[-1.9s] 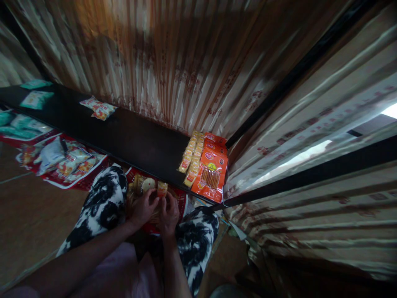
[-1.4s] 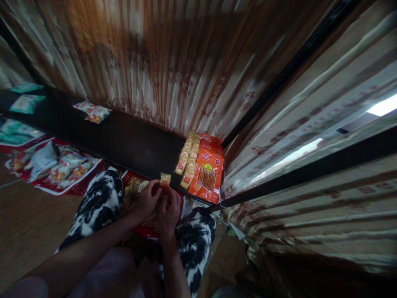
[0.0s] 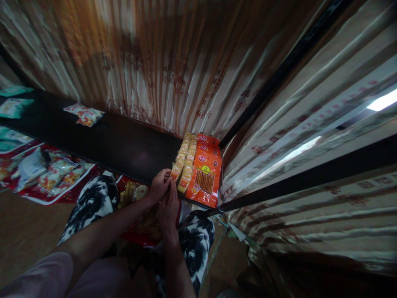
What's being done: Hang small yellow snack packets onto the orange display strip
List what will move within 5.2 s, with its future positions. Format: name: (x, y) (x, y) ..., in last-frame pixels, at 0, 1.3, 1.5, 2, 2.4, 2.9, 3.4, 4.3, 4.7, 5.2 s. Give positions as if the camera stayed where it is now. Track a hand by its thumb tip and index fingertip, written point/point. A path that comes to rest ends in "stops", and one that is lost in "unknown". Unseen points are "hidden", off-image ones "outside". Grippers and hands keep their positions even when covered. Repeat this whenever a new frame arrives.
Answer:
small yellow snack packet: (174, 175) (176, 175) (176, 174) (178, 171) (179, 172) (180, 168) (179, 171) (177, 177) stops
left hand: (170, 178)/(172, 173) (170, 175)/(172, 174) (169, 171)/(172, 165) (177, 171)/(179, 162) (174, 166)/(175, 159) (175, 157)/(179, 152) (177, 158)/(180, 153) (180, 146)/(184, 145) (180, 140)/(184, 139) (180, 137)/(184, 137)
right hand: (168, 194)/(170, 180) (183, 182)/(187, 170) (184, 180)/(189, 169) (182, 178)/(192, 167) (185, 178)/(193, 167) (180, 172)/(187, 162) (182, 172)/(186, 162) stops

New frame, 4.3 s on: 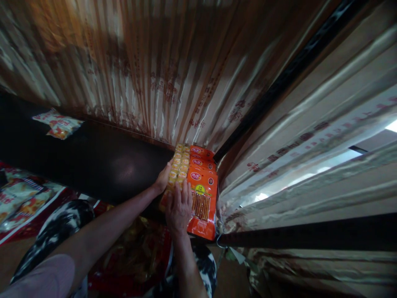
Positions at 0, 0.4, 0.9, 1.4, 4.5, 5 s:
left hand: (169, 162)/(174, 158) (170, 154)/(175, 152) (170, 150)/(174, 149) (174, 145)/(183, 147) (140, 232)/(143, 227) (134, 232)/(137, 225)

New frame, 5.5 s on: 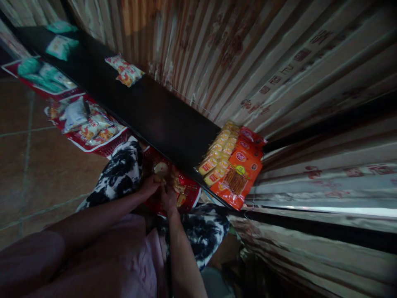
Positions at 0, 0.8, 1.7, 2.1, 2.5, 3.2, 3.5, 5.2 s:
small yellow snack packet: hidden (163, 189) (162, 186) (163, 184) (163, 185) (165, 184) (167, 184) (172, 186)
left hand: (159, 184)/(160, 180) (159, 179)/(158, 180) (162, 177)/(164, 180) (163, 174)/(165, 177) (162, 174)/(164, 178) (162, 176)/(165, 179) (164, 179)/(167, 180) (166, 183)/(167, 183)
right hand: (163, 183)/(160, 183) (163, 191)/(166, 184) (166, 191)/(167, 183) (164, 195)/(169, 185) (161, 196)/(168, 186) (164, 196)/(169, 187) (169, 197)/(170, 188) (174, 196)/(169, 189)

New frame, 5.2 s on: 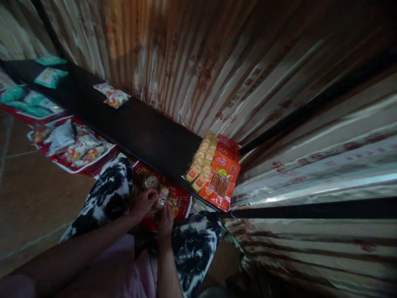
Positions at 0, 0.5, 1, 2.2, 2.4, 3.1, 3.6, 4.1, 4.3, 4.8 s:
small yellow snack packet: (163, 197) (163, 194) (161, 191) (172, 179) (171, 174) (172, 164) (173, 159) (172, 162) (171, 164) (166, 174)
left hand: (157, 195)/(158, 195) (155, 193)/(157, 194) (154, 182)/(157, 187) (170, 175)/(171, 175) (169, 171)/(170, 171) (170, 162)/(168, 162) (171, 160)/(167, 161) (169, 161)/(168, 161) (167, 161)/(168, 161) (164, 167)/(163, 160)
right hand: (165, 207)/(161, 201) (163, 204)/(162, 200) (168, 200)/(168, 192) (178, 185)/(182, 175) (177, 181)/(180, 171) (176, 168)/(183, 163) (177, 166)/(178, 164) (174, 167)/(185, 161) (171, 170)/(181, 160) (166, 179)/(171, 173)

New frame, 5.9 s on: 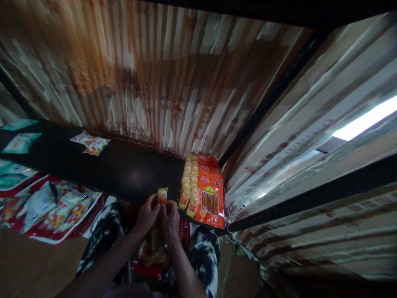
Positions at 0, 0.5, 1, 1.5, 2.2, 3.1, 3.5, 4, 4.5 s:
small yellow snack packet: (163, 197) (166, 182) (172, 169) (176, 162) (183, 159) stops
left hand: (160, 204)/(159, 195) (162, 187)/(162, 183) (169, 174)/(169, 169) (174, 166)/(175, 163) (179, 163)/(180, 158) (180, 163)/(184, 161) (180, 165)/(184, 160) (178, 165)/(181, 159) unknown
right hand: (165, 204)/(164, 206) (167, 190)/(168, 185) (172, 175)/(175, 171) (177, 166)/(178, 165) (182, 162)/(183, 160) (179, 162)/(180, 158) (179, 162)/(181, 158) (176, 162)/(178, 159) (169, 173)/(171, 170)

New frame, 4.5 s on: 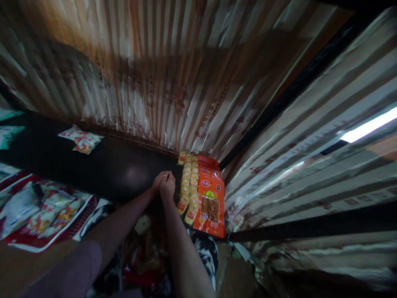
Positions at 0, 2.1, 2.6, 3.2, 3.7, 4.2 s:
right hand: (167, 175)/(168, 172) (152, 248)/(149, 241) (153, 246)/(148, 239) (153, 246)/(148, 242) (153, 249)/(147, 248) unknown

